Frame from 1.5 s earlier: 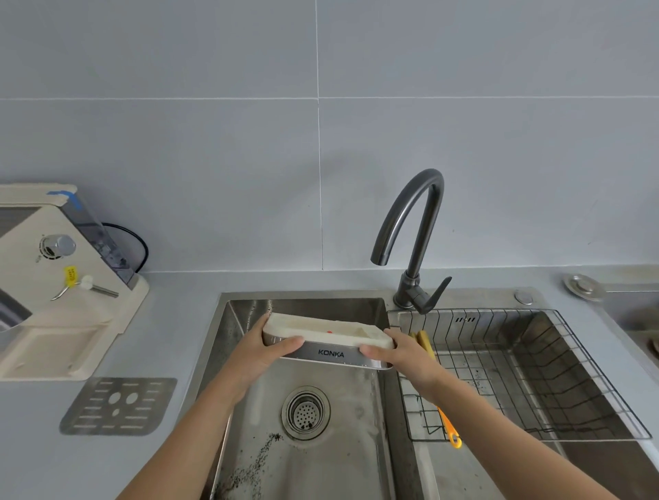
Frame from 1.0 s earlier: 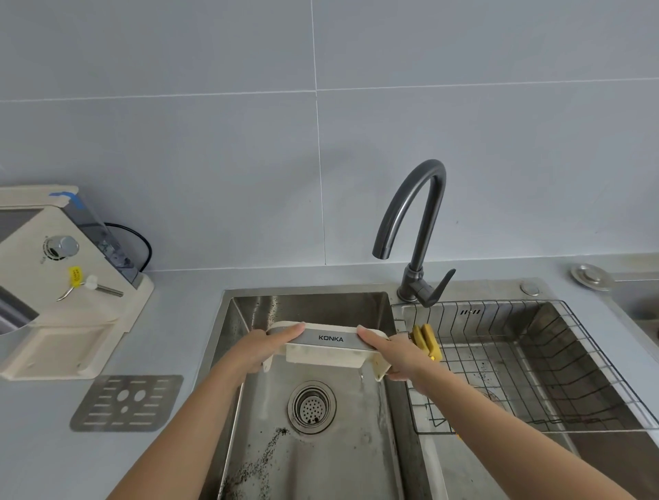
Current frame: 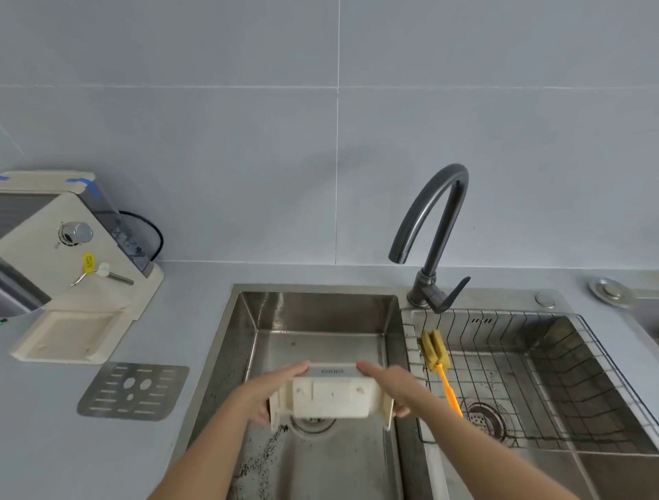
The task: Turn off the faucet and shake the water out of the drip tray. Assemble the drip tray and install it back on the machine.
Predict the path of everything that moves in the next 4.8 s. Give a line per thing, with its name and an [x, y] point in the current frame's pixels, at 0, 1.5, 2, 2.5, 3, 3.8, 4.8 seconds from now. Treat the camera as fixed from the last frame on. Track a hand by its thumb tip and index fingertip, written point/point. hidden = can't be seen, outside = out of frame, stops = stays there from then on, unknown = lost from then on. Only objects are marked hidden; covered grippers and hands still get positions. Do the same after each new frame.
cream plastic drip tray: [332, 395] [332, 328] [305, 316] [247, 333] [137, 401] [83, 467] [84, 473]
left hand: [323, 365]/[306, 392] [306, 322]/[300, 317] [285, 365]/[261, 300] [208, 389]/[194, 318] [59, 455]/[81, 370] outside/[38, 432] [99, 380]/[108, 381]
right hand: [355, 359]/[376, 383] [359, 318]/[376, 331] [338, 347]/[340, 305] [269, 369]/[283, 321] [117, 460]/[160, 402] outside/[115, 451] [148, 381]/[170, 380]

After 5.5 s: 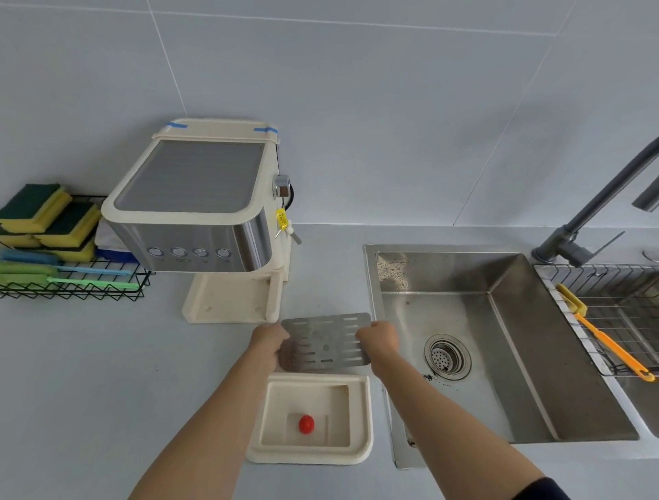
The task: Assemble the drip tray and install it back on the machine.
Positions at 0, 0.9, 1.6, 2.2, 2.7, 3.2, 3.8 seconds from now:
cream plastic drip tray: [310, 419] [310, 419] [310, 419] [310, 419] [306, 416] [305, 407] [261, 357]
slotted metal drip tray grate: [325, 341] [311, 394] [307, 407] [308, 408] [306, 411] [305, 402] [260, 352]
left hand: [284, 340]/[290, 337] [256, 393]/[265, 398] [260, 419]/[269, 408] [270, 424]/[260, 401] [282, 484]/[264, 391] [278, 462]/[263, 384] [237, 405]/[207, 341]
right hand: [357, 340]/[359, 336] [360, 409]/[359, 398] [345, 418]/[342, 413] [350, 418]/[351, 411] [316, 476]/[363, 384] [332, 457]/[352, 384] [287, 391]/[295, 338]

